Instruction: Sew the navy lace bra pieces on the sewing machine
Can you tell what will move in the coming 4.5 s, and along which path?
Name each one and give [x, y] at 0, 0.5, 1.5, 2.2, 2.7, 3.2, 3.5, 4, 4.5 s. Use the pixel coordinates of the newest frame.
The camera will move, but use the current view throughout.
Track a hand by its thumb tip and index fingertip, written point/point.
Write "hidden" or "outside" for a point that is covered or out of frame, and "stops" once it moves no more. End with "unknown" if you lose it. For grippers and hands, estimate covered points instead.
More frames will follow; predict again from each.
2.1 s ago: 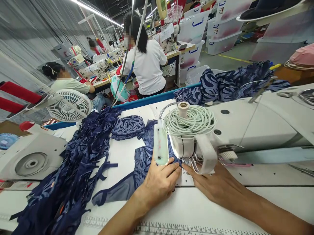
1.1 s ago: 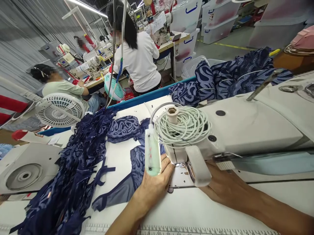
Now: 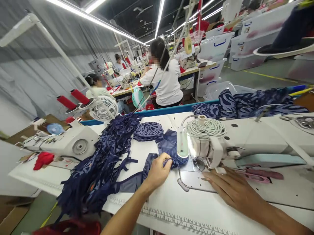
navy lace bra: [159, 157] [163, 177] [160, 186] [157, 182] [163, 184] [163, 191] [163, 191] [165, 191] [162, 186]
left hand: [171, 160]/[173, 163] [166, 179]/[164, 182] [149, 180]/[157, 174] [154, 178]/[161, 178] [156, 179]/[160, 182] [159, 182]/[160, 183] [162, 180]/[161, 181] [165, 182]/[164, 177] [159, 175]/[160, 178]
right hand: [216, 181]/[203, 177] [172, 181]/[174, 184] [170, 179]/[165, 176] [159, 179]/[158, 181] [165, 180]/[169, 189] [165, 181]/[165, 183] [166, 181]/[164, 182] [169, 182]/[166, 186] [175, 178]/[169, 180]

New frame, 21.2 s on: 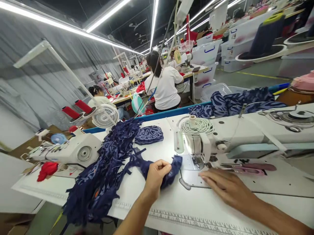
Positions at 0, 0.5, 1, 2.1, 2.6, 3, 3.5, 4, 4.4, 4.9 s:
navy lace bra: [156, 170] [183, 206] [210, 216] [209, 220] [208, 222] [196, 212] [176, 214] [178, 214] [178, 215] [172, 216]
left hand: [174, 164]/[172, 170] [183, 182]/[179, 189] [214, 197]/[201, 193] [206, 190]/[199, 197] [209, 201]/[198, 199] [170, 177]/[174, 181] [165, 191]/[165, 182] [169, 183]/[167, 188] [167, 181]/[166, 186] [153, 186]/[154, 190]
right hand: [206, 177]/[200, 178] [193, 194]/[204, 202] [226, 194]/[212, 184] [213, 195]/[212, 199] [209, 197]/[210, 202] outside/[200, 229] [176, 190]/[173, 191] [181, 187]/[176, 186] [178, 197]/[182, 198] [167, 194]/[164, 192]

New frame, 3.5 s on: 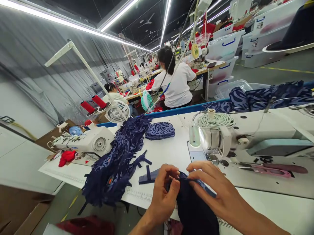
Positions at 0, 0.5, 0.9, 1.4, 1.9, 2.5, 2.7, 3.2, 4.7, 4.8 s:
navy lace bra: [192, 202] [194, 203] [193, 203] [187, 205] [182, 187] [183, 183] [178, 178] [178, 170] [182, 160] [182, 159]
left hand: [181, 180]/[180, 173] [184, 174]/[182, 179] [182, 172]/[180, 177] [167, 176]/[167, 181] [201, 166]/[204, 168] [207, 169]/[206, 162] [212, 181]/[213, 172] [211, 173]/[214, 167] [206, 168]/[204, 164] [204, 165]/[205, 164]
right hand: [192, 180]/[189, 181] [197, 179]/[191, 178] [194, 187]/[197, 190] [181, 185]/[178, 183] [207, 183]/[215, 188] [214, 180]/[211, 170] [219, 180]/[214, 168] [230, 174]/[223, 177] [248, 197]/[225, 191] [237, 177]/[213, 171]

